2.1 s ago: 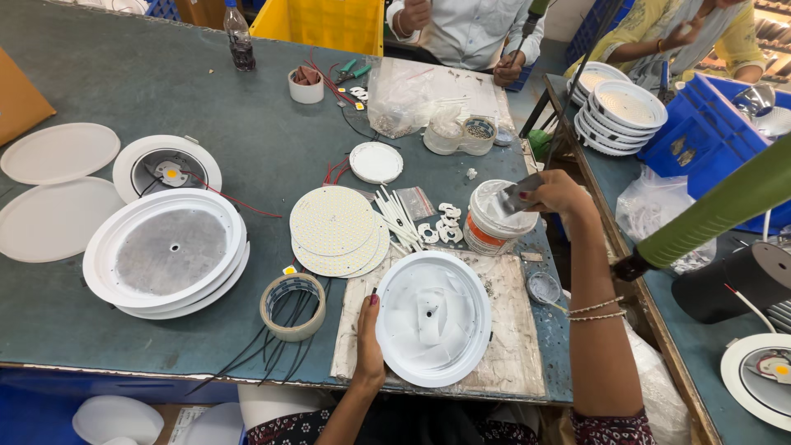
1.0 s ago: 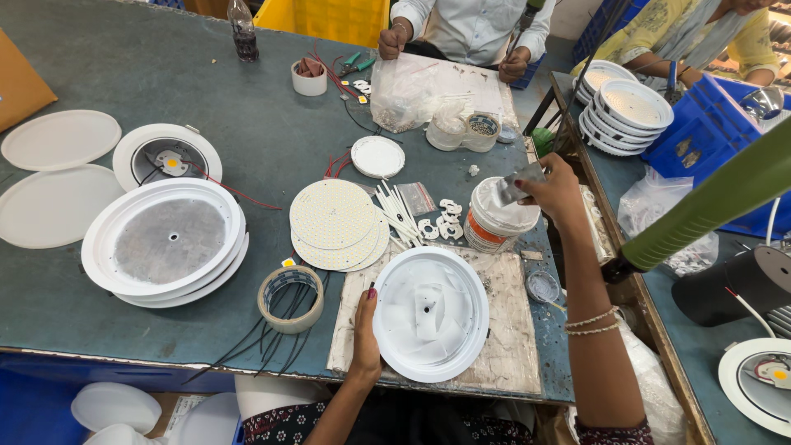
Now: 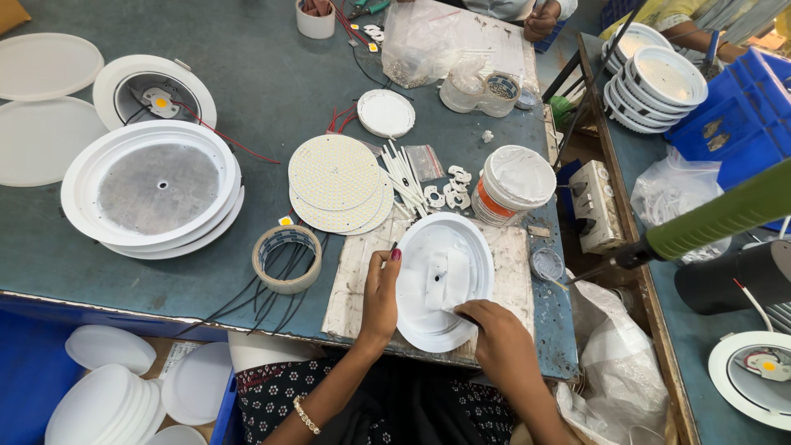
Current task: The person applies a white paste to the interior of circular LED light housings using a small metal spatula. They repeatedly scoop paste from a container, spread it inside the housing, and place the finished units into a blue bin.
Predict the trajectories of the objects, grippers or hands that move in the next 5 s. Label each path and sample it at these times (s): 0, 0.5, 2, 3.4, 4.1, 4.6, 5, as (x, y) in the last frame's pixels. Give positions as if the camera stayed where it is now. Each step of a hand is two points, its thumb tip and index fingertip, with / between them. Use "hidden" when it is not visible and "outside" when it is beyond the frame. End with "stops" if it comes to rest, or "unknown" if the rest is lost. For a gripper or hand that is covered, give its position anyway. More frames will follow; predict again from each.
small metal spatula: (462, 314) (467, 284) (495, 270) (427, 252) (491, 253) (469, 275) (484, 258)
round LED circuit board: (334, 172) (334, 172) (334, 176) (428, 267) (428, 269) (439, 275) (448, 279)
left hand: (395, 256)/(401, 269) (402, 255)/(406, 267) (380, 194)/(333, 138) (373, 274)/(421, 251) (395, 263)/(434, 258) (414, 268)/(437, 247) (430, 273)/(445, 241)
right hand: (481, 327)/(459, 308) (476, 292)/(460, 276) (501, 273)/(493, 263) (439, 291)/(431, 248) (486, 259)/(487, 244) (461, 279)/(464, 257) (475, 258)/(480, 248)

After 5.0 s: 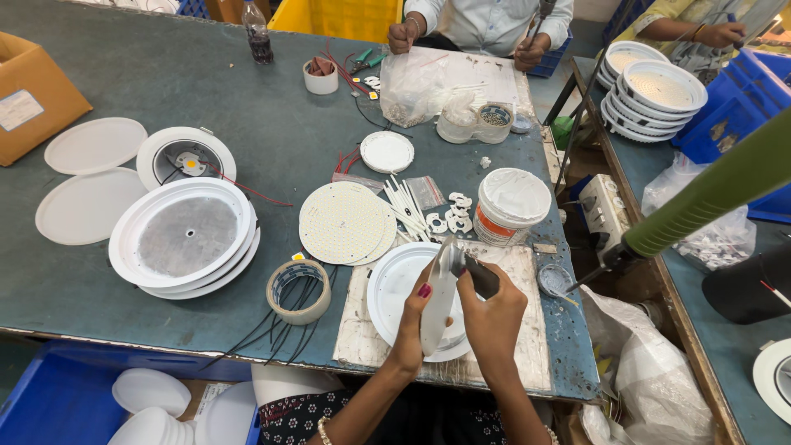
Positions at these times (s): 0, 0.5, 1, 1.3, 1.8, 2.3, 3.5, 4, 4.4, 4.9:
small metal spatula: (473, 272) (442, 312) (448, 304) (446, 345) (467, 302) (491, 277) (463, 344) (480, 343) (465, 307) (466, 306)
left hand: (422, 290)/(439, 260) (413, 274)/(444, 271) (406, 263)/(448, 261) (398, 254)/(440, 255) (391, 257)/(434, 254) (397, 258)/(450, 259) (405, 309)/(435, 296) (443, 310)/(426, 253) (407, 318)/(438, 300) (404, 313)/(437, 297)
right hand: (464, 273)/(469, 263) (441, 321)/(442, 298) (442, 301)/(437, 280) (440, 347)/(435, 323) (466, 308)/(458, 289) (482, 280)/(476, 261) (462, 347)/(457, 329) (468, 351)/(468, 336) (459, 312)/(461, 295) (456, 312)/(456, 294)

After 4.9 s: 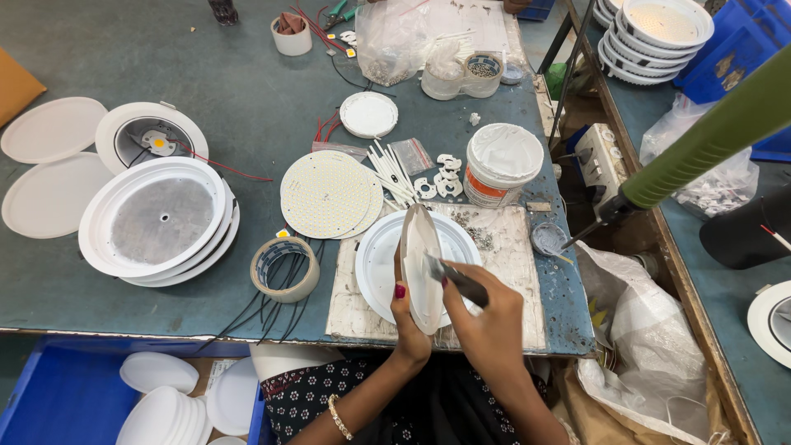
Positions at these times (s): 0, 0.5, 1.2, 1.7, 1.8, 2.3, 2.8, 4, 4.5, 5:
small metal spatula: (456, 279) (469, 257) (466, 245) (429, 316) (450, 288) (437, 321) (454, 299) (414, 282) (529, 275) (531, 279)
left hand: (396, 288)/(430, 268) (392, 281)/(431, 264) (386, 270)/(436, 256) (359, 263)/(401, 240) (363, 265)/(407, 242) (366, 263)/(409, 241) (391, 263)/(424, 243) (370, 262)/(415, 247) (452, 310)/(445, 251) (426, 331)/(448, 280)
right hand: (447, 285)/(446, 267) (452, 256)/(452, 240) (466, 246)/(453, 222) (451, 336)/(433, 312) (464, 300)/(445, 278) (458, 335)/(437, 312) (449, 307)/(450, 295) (435, 310)/(413, 273) (529, 285)/(533, 269) (533, 286)/(532, 276)

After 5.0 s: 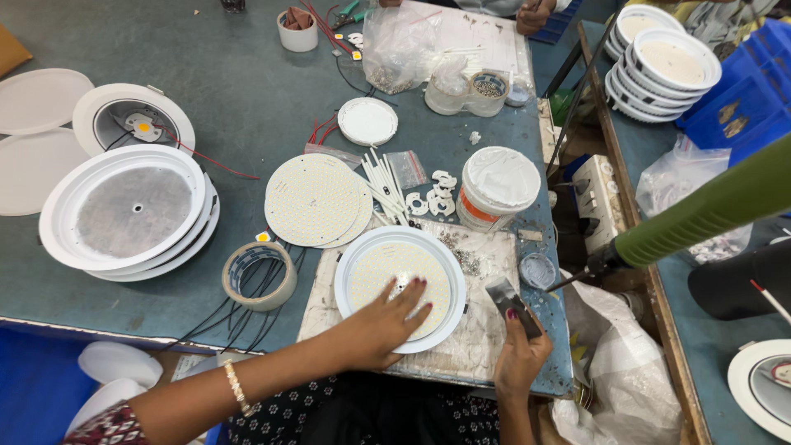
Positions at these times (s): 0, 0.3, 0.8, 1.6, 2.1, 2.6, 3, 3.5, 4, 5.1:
small metal spatula: (513, 308) (510, 303) (504, 303) (408, 274) (316, 252) (376, 237) (435, 147) (461, 161) (483, 172) (493, 192)
round white light housing: (400, 289) (397, 251) (317, 74) (157, 143) (234, 85) outside stops
round LED circuit board: (399, 288) (402, 243) (319, 79) (151, 148) (89, 56) outside hidden hidden hidden hidden
round white light housing: (125, 206) (125, 206) (125, 206) hidden hidden (141, 278) (340, 325) (351, 326) (352, 333) (390, 287)
left hand: (400, 352)/(428, 301) (407, 295)/(419, 262) (350, 96)/(350, 86) (397, 144)/(391, 112) (279, 213)/(264, 204) (206, 281)/(209, 284) (304, 300)/(302, 314) (319, 303)/(314, 319) (321, 305)/(315, 312) (351, 259)/(359, 241)
right hand: (514, 315)/(514, 305) (510, 311)/(510, 300) (513, 282)/(515, 271) (407, 284)/(401, 270) (314, 258)/(306, 246) (375, 239)/(371, 224) (442, 151)/(439, 143) (471, 184)/(470, 183) (488, 169)/(480, 158) (497, 196)/(496, 185)

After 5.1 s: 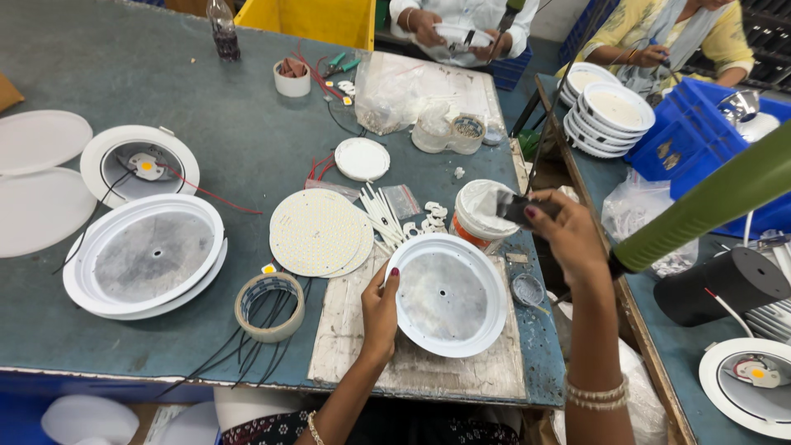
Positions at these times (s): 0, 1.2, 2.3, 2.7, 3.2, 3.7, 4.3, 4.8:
small metal spatula: (524, 209) (446, 348) (470, 311) (432, 354) (481, 323) (478, 368) (441, 340) (473, 342)
round white light housing: (445, 295) (428, 326) (458, 336) (455, 324) (454, 322) (468, 323) (454, 319) (450, 316)
left hand: (397, 274)/(399, 258) (393, 308)/(390, 283) (431, 323)/(435, 296) (423, 294)/(432, 275) (426, 288)/(432, 268) (448, 307)/(450, 283) (423, 291)/(429, 272) (414, 285)/(421, 267)
right hand: (528, 212)/(526, 203) (456, 369)/(445, 341) (458, 315)/(464, 299) (457, 381)/(430, 354) (489, 336)/(479, 316) (467, 367)/(472, 358) (457, 352)/(432, 321) (494, 349)/(473, 337)

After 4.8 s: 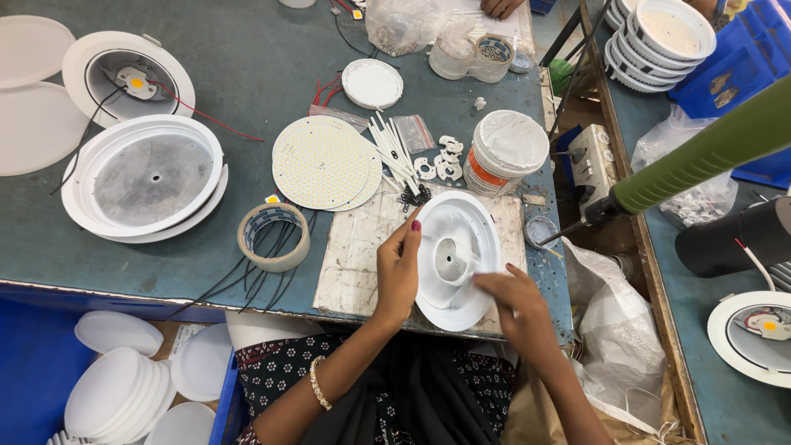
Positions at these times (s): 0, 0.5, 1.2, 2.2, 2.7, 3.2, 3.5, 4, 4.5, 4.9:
small metal spatula: (476, 286) (463, 309) (499, 267) (490, 233) (436, 293) (439, 307) (467, 258) (465, 315) (463, 305) (481, 299)
round white light housing: (454, 260) (455, 262) (455, 270) (455, 277) (456, 272) (448, 267) stops
left hand: (417, 226)/(426, 208) (421, 237)/(428, 215) (424, 252)/(430, 228) (423, 262)/(429, 236) (417, 251)/(425, 229) (407, 238)/(415, 221) (407, 237)/(414, 219) (411, 237)/(418, 218) (412, 239)/(421, 220) (415, 242)/(422, 223)
right hand: (496, 294)/(476, 281) (466, 322)/(460, 303) (491, 272)/(493, 266) (475, 236)/(484, 242) (451, 308)/(431, 291) (445, 308)/(433, 289) (466, 259)/(453, 243) (464, 317)/(451, 299) (459, 303)/(448, 286) (475, 300)/(475, 285)

